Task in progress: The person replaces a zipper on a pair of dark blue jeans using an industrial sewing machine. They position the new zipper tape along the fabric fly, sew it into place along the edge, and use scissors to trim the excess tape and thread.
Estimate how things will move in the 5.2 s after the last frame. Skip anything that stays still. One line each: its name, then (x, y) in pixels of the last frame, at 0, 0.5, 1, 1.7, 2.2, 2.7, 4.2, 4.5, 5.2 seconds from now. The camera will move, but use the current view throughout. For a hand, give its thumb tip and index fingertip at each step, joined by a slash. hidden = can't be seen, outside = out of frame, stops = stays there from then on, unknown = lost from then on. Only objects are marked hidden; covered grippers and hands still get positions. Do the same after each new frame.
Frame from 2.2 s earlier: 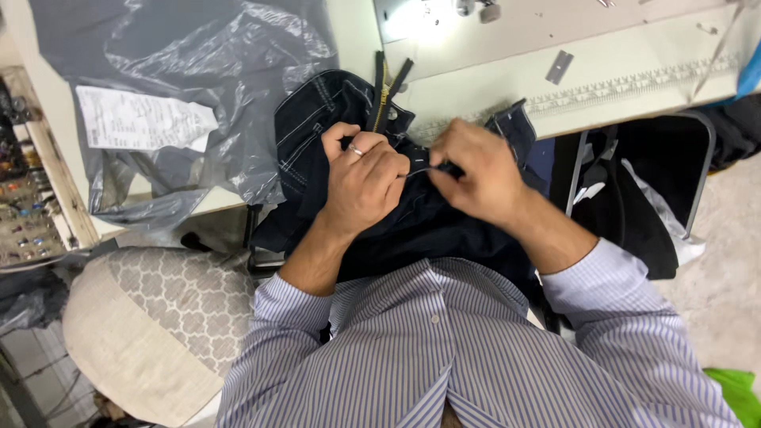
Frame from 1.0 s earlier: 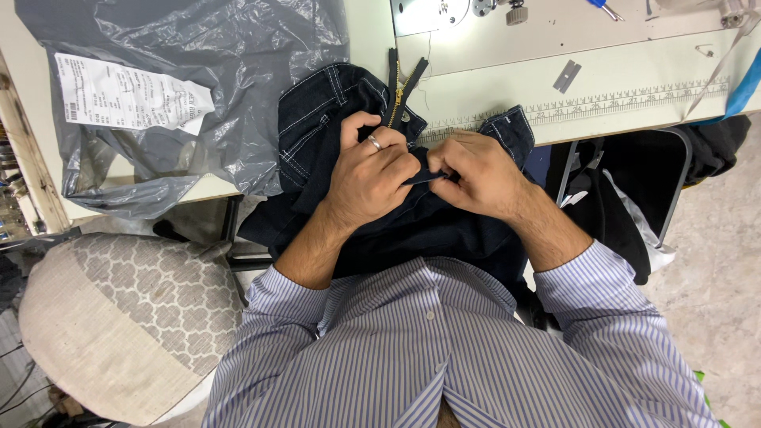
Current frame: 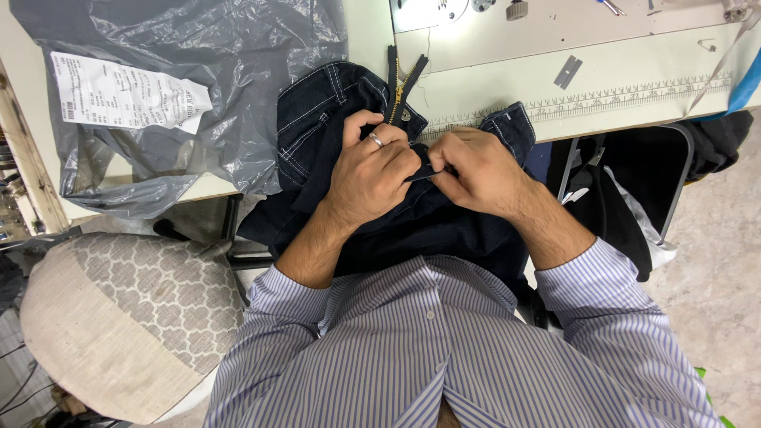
dark blue jeans: (402, 208) (402, 209) (401, 209) (401, 206) (402, 206) (404, 205) (390, 201) (373, 181) (369, 187)
black zipper with brass teeth: (397, 94) (399, 94) (398, 94) (397, 93) (397, 96) (398, 95) (393, 96) (384, 59) (390, 68)
left hand: (411, 148)/(405, 174) (410, 146)/(407, 172) (412, 149)/(402, 174) (419, 150)/(402, 177) (415, 151)/(402, 176) (417, 152)/(405, 172) (384, 90)/(361, 45) (374, 36)/outside (376, 55)/(388, 29)
right hand: (426, 166)/(439, 167) (428, 168)/(438, 167) (424, 179)/(450, 161) (425, 164)/(423, 160) (424, 163)/(433, 161) (421, 161)/(436, 164) (448, 212)/(471, 173) (454, 179)/(444, 157) (409, 196)/(423, 147)

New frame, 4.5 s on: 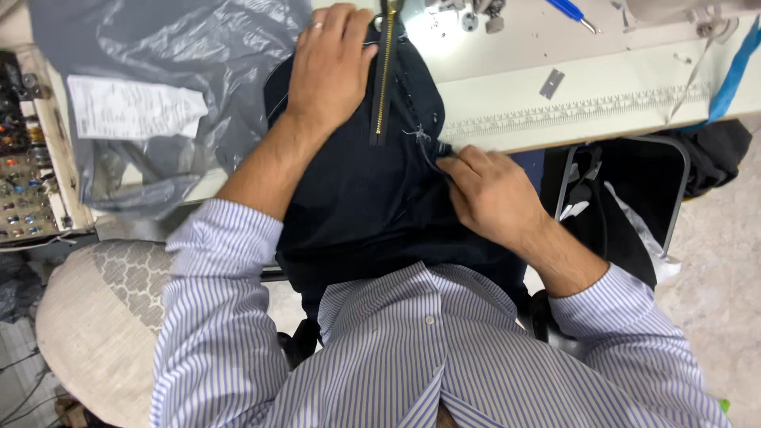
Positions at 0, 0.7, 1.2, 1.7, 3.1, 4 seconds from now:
dark blue jeans: (375, 184) (369, 189) (369, 193) (375, 191) (381, 195) (393, 190)
black zipper with brass teeth: (384, 71) (389, 79) (386, 78) (395, 91) (407, 88) (393, 92)
left hand: (375, 50)/(367, 17) (376, 66)/(387, 43) (356, 78)/(407, 52) (375, 60)/(387, 43) (402, 94)/(402, 60) (400, 110)/(388, 76)
right hand: (452, 181)/(442, 160) (407, 197)/(421, 150) (409, 184)/(414, 157) (444, 105)/(428, 112) (424, 147)/(412, 140) (412, 164)/(404, 154)

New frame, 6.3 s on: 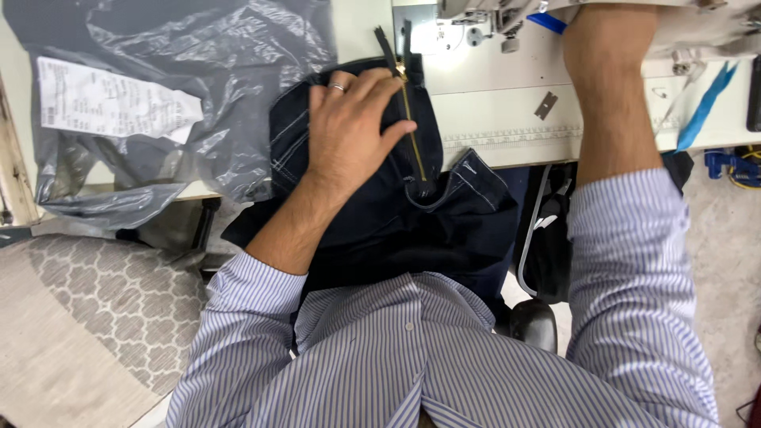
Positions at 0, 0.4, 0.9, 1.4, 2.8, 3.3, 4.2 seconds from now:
black zipper with brass teeth: (410, 121) (413, 131) (418, 135) (418, 133) (419, 137) (423, 161) (421, 133)
left hand: (416, 128)/(396, 80) (418, 142)/(403, 78) (423, 145)/(407, 78) stops
right hand: (591, 5)/(580, 2) (446, 107)/(446, 99) (415, 94)/(413, 89) (430, 99)/(420, 89) (434, 103)/(431, 93) (419, 107)/(414, 93) (485, 92)/(484, 87)

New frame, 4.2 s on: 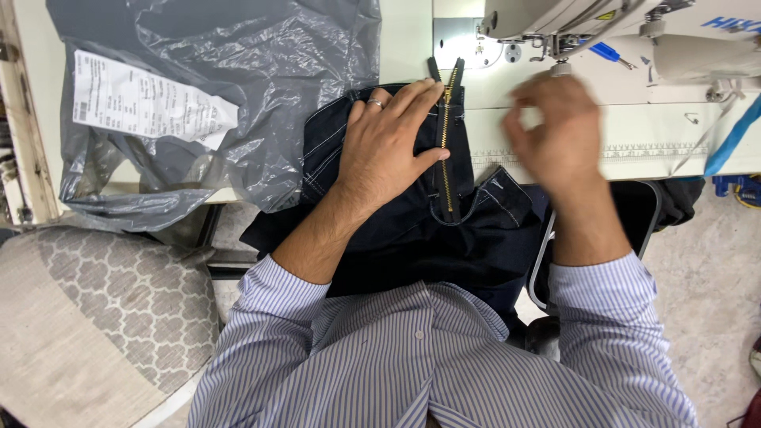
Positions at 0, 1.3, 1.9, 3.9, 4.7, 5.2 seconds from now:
black zipper with brass teeth: (446, 140) (413, 138) (413, 126) (435, 148) stops
left hand: (448, 155)/(437, 83) (421, 68)/(416, 78) (425, 61)/(418, 71) (422, 141)/(447, 114) (430, 159)/(453, 117) (429, 167)/(460, 128)
right hand: (514, 102)/(514, 97) (415, 104)/(414, 102) (418, 192)/(420, 188) unknown

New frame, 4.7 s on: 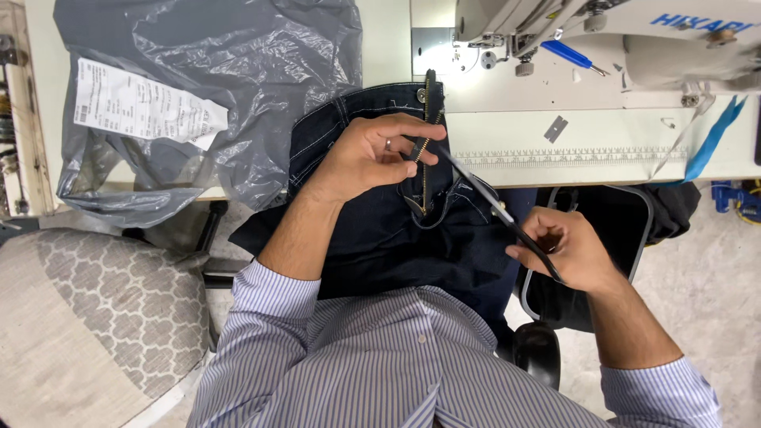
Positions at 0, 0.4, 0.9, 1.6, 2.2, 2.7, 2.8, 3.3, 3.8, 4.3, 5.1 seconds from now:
black zipper with brass teeth: (426, 160) (425, 166) (424, 168) (424, 168) (423, 174) (419, 175) (419, 175) (426, 169) (440, 178) stops
black-handled scissors: (502, 214) (496, 211) (495, 212) (491, 208) (500, 215) (532, 209) (527, 208) (517, 212) (520, 216) (511, 216) (513, 215)
left hand: (418, 171)/(438, 131) (418, 179)/(445, 141) (413, 182)/(444, 144) (413, 182)/(444, 144) (416, 176)/(441, 139) (406, 116)/(397, 79) (412, 112)/(391, 95) (437, 146)/(425, 134) (441, 174)/(462, 148) (444, 183)/(467, 154) (443, 187)/(468, 155)
right hand: (511, 250)/(525, 246) (513, 248)/(527, 242) (515, 249)/(525, 241) (511, 245)/(523, 240) (519, 249)/(544, 249) (538, 248)/(573, 256) (533, 245)/(567, 255) (522, 250)/(552, 253) (536, 256)/(566, 253) stops

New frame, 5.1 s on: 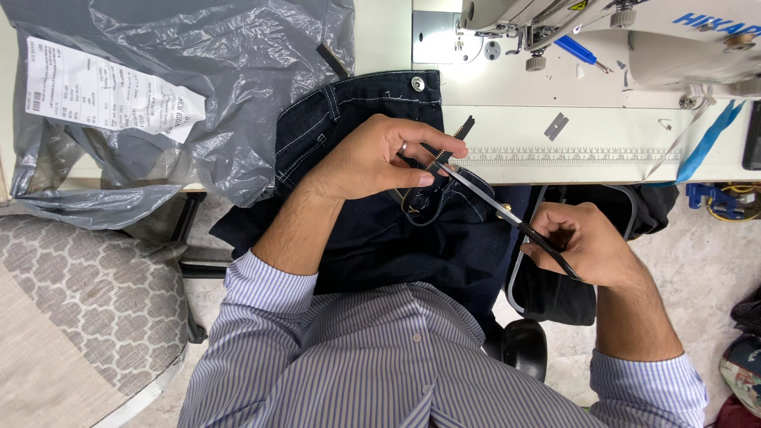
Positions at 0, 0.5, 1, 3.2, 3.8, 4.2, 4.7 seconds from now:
black zipper with brass teeth: (433, 178) (432, 179) (434, 183) (409, 156) (394, 136) (390, 162) (391, 171)
black-handled scissors: (503, 212) (502, 210) (520, 212) hidden (599, 59) stops
left hand: (435, 184)/(461, 152) (434, 183)/(460, 150) (434, 175)/(459, 134) unknown
right hand: (523, 248)/(548, 248) (524, 248)/(545, 247) (535, 246)/(561, 250) (400, 164)/(405, 145) (394, 153)/(398, 138) (395, 179)/(396, 156) (394, 188)/(412, 175)

